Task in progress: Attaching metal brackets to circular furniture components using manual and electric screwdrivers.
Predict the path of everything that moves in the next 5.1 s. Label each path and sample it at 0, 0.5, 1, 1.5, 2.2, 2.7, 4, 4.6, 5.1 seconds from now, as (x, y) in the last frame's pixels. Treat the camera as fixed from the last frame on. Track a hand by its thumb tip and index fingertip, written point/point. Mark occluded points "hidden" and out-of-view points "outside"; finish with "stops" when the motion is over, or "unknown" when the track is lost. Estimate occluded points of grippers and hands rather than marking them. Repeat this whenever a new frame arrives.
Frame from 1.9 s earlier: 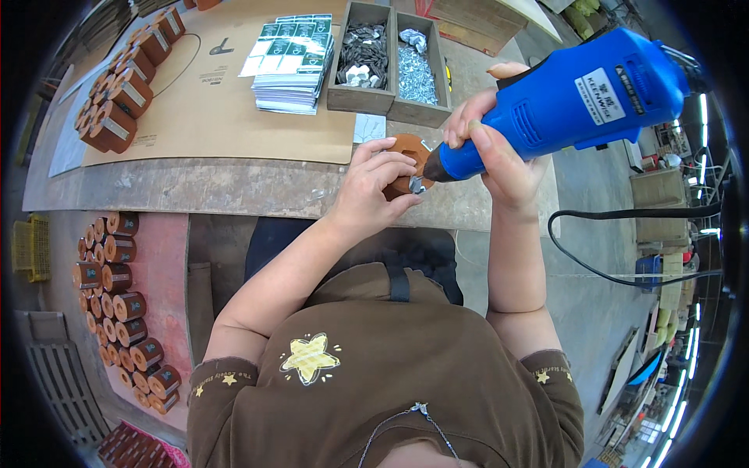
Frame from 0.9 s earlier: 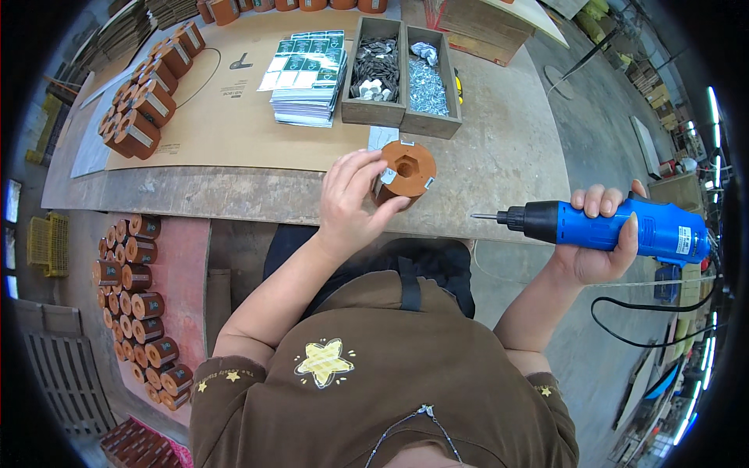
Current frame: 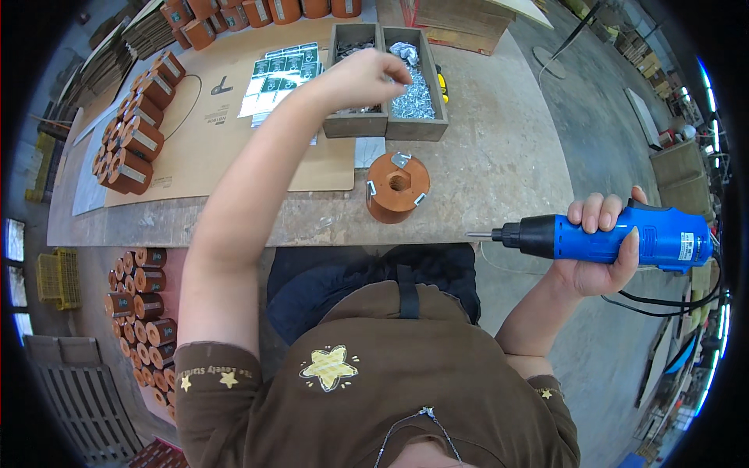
blue electric screwdriver: (606, 236) (629, 271) (621, 238) (604, 235) (536, 181) (539, 180) (593, 257) (590, 261) (601, 255)
small silver screw: hidden hidden (406, 91) (433, 200) (433, 200) hidden hidden hidden hidden
small silver screw: hidden hidden hidden hidden hidden (375, 145) (431, 219) (442, 237) hidden
left hand: (397, 97)/(405, 87) (403, 99)/(406, 102) (405, 96)/(408, 89) (407, 171)/(416, 147) (413, 99)/(421, 81) (373, 152)/(377, 128) (421, 222)/(425, 217) (436, 243)/(436, 234) (370, 93)/(368, 85)
right hand: (635, 242)/(638, 183) (642, 278)/(655, 215) (642, 242)/(647, 180) (625, 232)/(634, 191) (503, 165)/(528, 149) (511, 164)/(536, 145) (627, 291)/(651, 194) (598, 305)/(634, 194) (615, 266)/(633, 200)

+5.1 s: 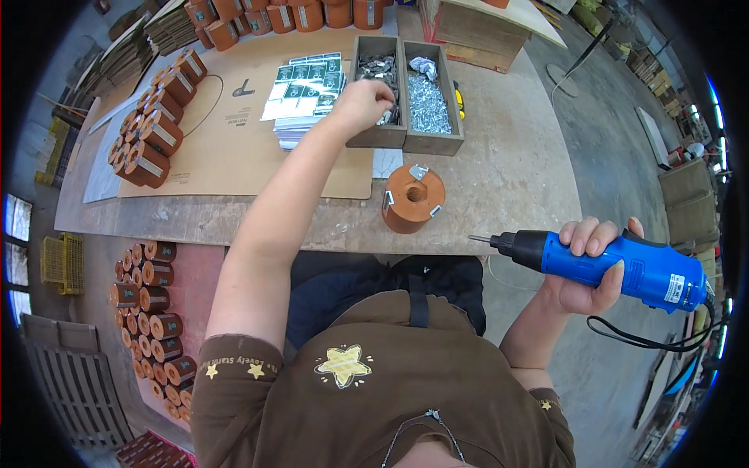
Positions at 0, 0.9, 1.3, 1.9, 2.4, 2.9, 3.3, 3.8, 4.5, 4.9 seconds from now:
blue electric screwdriver: (606, 264) (627, 268) (624, 257) (601, 268) (610, 280) (635, 353) (640, 271) (644, 220) (598, 284) (572, 313)
left hand: (390, 103)/(389, 95) (416, 118)/(422, 119) (422, 113)/(424, 111) (399, 200)/(399, 192) (430, 132)/(432, 122) (401, 95)/(409, 82) (314, 216)/(312, 212) (305, 217)/(304, 219) (309, 212)/(305, 213) (421, 281)/(411, 282)
right hand: (620, 274)/(638, 213) (632, 273)/(651, 230) (637, 261)/(652, 216) (641, 284)/(644, 234) (646, 298)/(653, 248) (656, 367)/(672, 332) (665, 279)/(664, 251) (644, 221)/(643, 202) (584, 307)/(584, 265) (562, 324)/(564, 294)

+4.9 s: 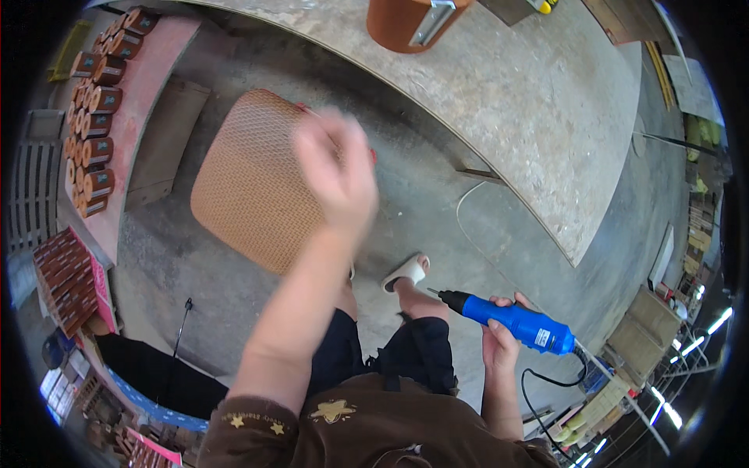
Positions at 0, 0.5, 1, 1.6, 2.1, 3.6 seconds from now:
blue electric screwdriver: (513, 321) (500, 308) (487, 300) (488, 312) (487, 273) (667, 255)
left hand: (353, 128)/(336, 119) (403, 175)/(401, 170) (395, 121)/(393, 119) (401, 114)/(398, 111) (428, 186)/(429, 185) outside/(250, 9)
right hand: (493, 324)/(518, 291) (490, 305)/(511, 292) (484, 302)/(502, 291) (480, 308)/(498, 302) (480, 271)/(490, 257) (680, 269)/(676, 232)

